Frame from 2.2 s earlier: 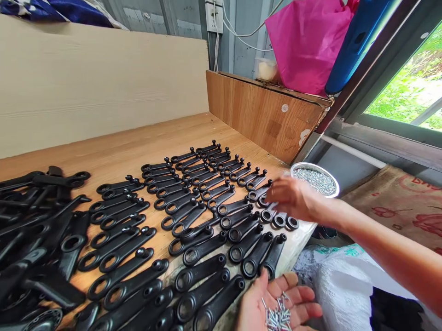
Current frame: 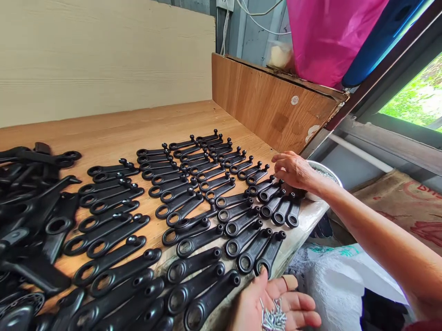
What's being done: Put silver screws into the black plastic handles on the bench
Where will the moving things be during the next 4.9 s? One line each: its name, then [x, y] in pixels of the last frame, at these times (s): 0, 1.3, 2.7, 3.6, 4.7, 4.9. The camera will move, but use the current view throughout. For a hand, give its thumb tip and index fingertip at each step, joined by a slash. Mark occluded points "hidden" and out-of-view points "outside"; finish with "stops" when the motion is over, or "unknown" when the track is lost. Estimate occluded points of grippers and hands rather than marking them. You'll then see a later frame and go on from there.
black plastic handle: [294, 211] [294, 211] [294, 211] [296, 211] [297, 216] [297, 219]
right hand: [277, 171]/[278, 177] [281, 307]/[284, 311] [305, 296]/[301, 309] [300, 226]/[300, 238] [296, 239]/[295, 251] [308, 224]/[304, 231]

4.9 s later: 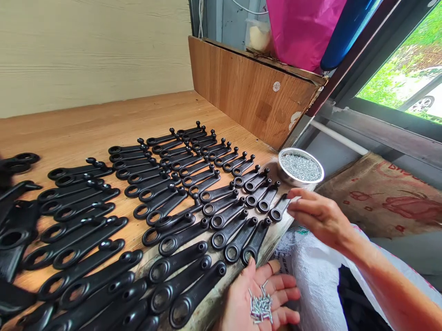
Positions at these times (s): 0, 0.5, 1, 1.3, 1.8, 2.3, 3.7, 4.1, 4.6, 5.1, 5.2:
left hand: [253, 255]/[282, 266] [255, 254]/[281, 267] [250, 252]/[281, 263] [250, 252]/[279, 263] [254, 254]/[278, 263] [256, 253]/[275, 261] [259, 260]/[280, 264] [254, 256]/[281, 264] [251, 255]/[278, 262] [255, 256]/[273, 271] [254, 256]/[272, 273]
right hand: [291, 209]/[288, 217] [296, 194]/[296, 191] [295, 192]/[295, 189] [299, 195]/[300, 188] [276, 286]/[266, 288] [268, 288]/[268, 302] [268, 165]/[268, 169] [266, 167]/[269, 170] [274, 186]/[272, 190] [264, 299]/[264, 297] [264, 296]/[266, 300]

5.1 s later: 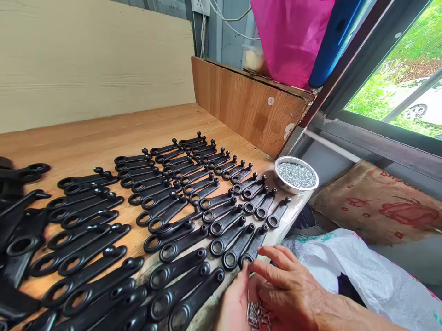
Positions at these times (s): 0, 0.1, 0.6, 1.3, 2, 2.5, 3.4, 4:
handful of silver screws: [258, 315] [259, 315] [258, 314] [259, 314] [259, 315] [259, 315] [264, 327] [255, 309]
left hand: [253, 262]/[270, 278] [252, 262]/[270, 280] [250, 263]/[273, 267] [247, 258]/[280, 272] [254, 260]/[280, 274] [253, 257]/[280, 271] [262, 268]/[279, 283] [249, 259]/[282, 270]
right hand: [262, 305]/[262, 305] [262, 303]/[263, 307] [267, 294]/[261, 304] [277, 181]/[277, 186] [273, 190]/[270, 190] [278, 197]/[279, 195] [275, 317]/[269, 323] [303, 202]/[300, 207]

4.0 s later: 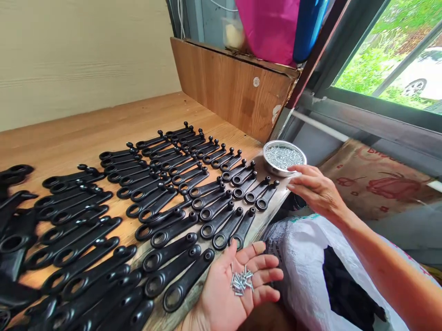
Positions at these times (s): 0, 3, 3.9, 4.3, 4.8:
handful of silver screws: [242, 281] outside outside outside outside
left hand: [238, 240]/[266, 247] outside unknown
right hand: [288, 184]/[287, 189] [223, 193]/[216, 193] [169, 140]/[175, 138] [166, 132]/[171, 131] outside

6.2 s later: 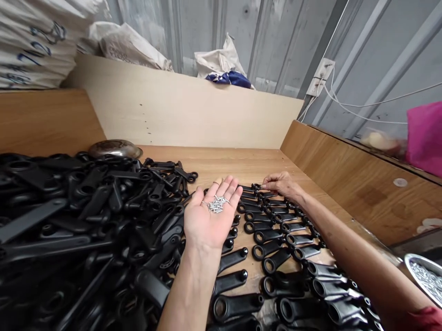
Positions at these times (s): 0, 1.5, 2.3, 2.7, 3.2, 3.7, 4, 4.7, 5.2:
right hand: [259, 179]/[262, 186] [283, 197]/[286, 198] [282, 198]/[283, 196] [280, 198]/[281, 196] [283, 198]/[285, 196] unknown

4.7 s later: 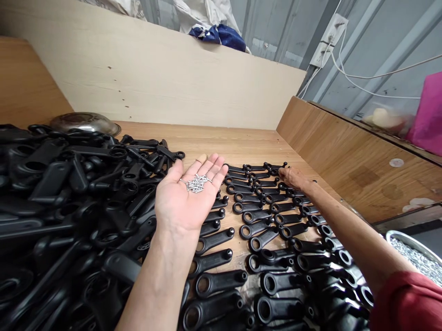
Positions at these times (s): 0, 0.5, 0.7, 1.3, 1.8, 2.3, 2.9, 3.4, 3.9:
right hand: [278, 178]/[280, 177] [279, 179]/[281, 179] [274, 178]/[276, 177] [274, 178]/[278, 179] [276, 180]/[278, 179] [276, 177]/[277, 176] [274, 173]/[275, 176] [281, 169]/[283, 170] [304, 181]/[307, 182]

